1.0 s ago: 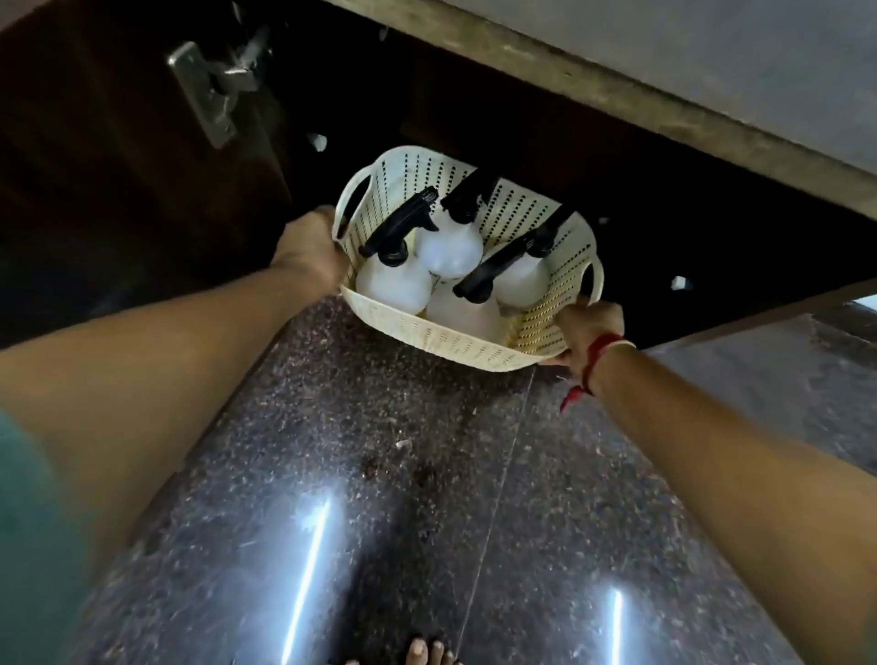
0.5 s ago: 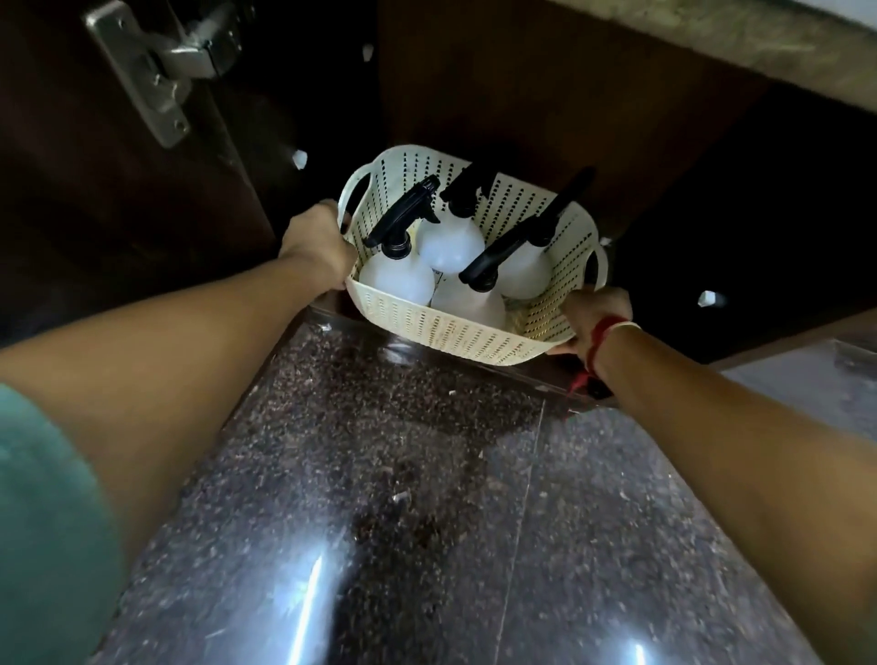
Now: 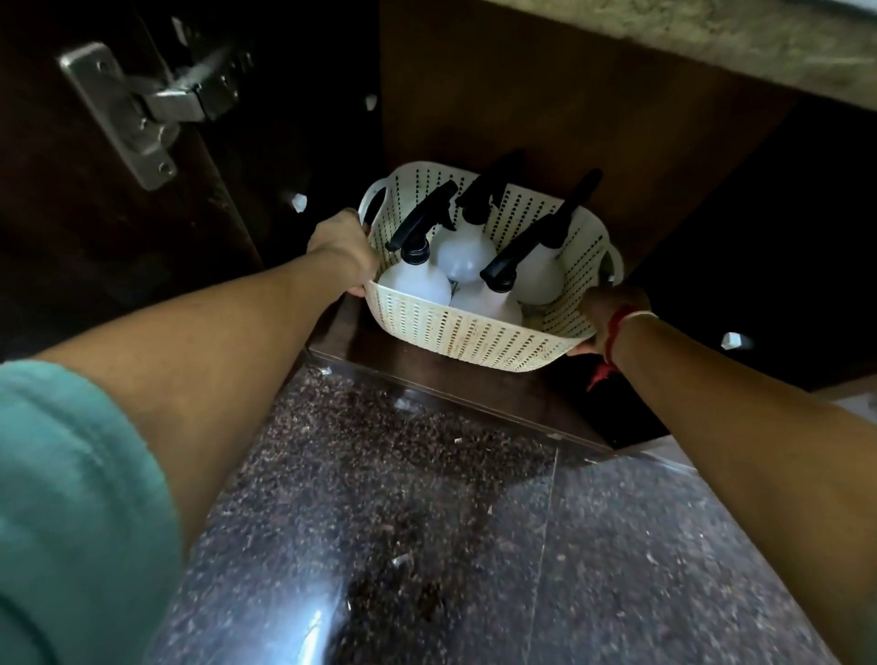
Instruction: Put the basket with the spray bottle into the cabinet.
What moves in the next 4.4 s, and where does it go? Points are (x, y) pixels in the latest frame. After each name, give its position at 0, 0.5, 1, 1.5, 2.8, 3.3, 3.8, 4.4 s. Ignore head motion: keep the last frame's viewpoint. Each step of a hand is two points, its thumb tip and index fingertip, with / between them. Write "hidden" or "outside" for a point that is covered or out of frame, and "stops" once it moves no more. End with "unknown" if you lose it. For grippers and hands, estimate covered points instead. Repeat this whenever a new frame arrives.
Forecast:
cream plastic basket with spray bottles: (486, 270) (490, 266) (469, 242) (469, 242) (469, 242) (469, 242) (469, 242) hidden
dark brown cabinet door: (103, 213) (103, 213) (103, 213) (103, 213) outside (350, 501) (421, 353) (398, 304)
left hand: (366, 257)/(364, 240) (382, 280)/(339, 213) outside unknown
right hand: (575, 297)/(584, 293) (520, 326)/(587, 264) (42, 505)/(38, 278) unknown

